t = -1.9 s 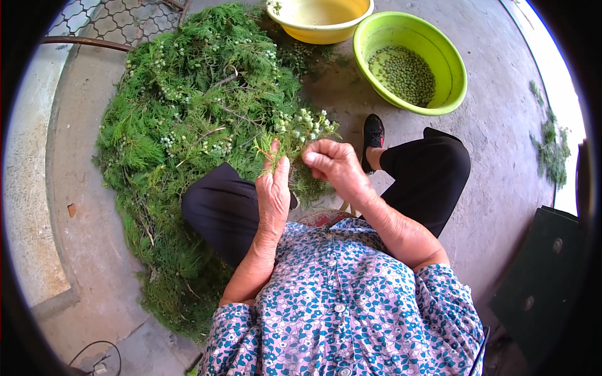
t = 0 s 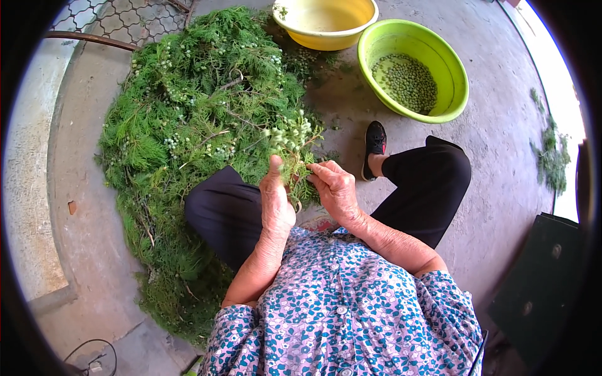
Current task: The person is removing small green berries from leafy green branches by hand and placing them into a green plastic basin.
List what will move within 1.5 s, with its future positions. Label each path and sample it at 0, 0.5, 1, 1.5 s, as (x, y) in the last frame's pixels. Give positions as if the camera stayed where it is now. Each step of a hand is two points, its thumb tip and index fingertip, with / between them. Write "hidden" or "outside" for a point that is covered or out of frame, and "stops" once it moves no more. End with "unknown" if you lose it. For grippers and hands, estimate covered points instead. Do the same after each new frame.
leafy green branch with berries: (294, 146) (297, 146) (299, 150) (305, 169)
left hand: (273, 161)/(294, 160) (283, 166)/(297, 166) (300, 166)/(303, 168) (308, 187)/(302, 182)
right hand: (312, 178)/(311, 166) (316, 175)/(315, 164) (310, 186)/(308, 174) (323, 173)/(305, 147)

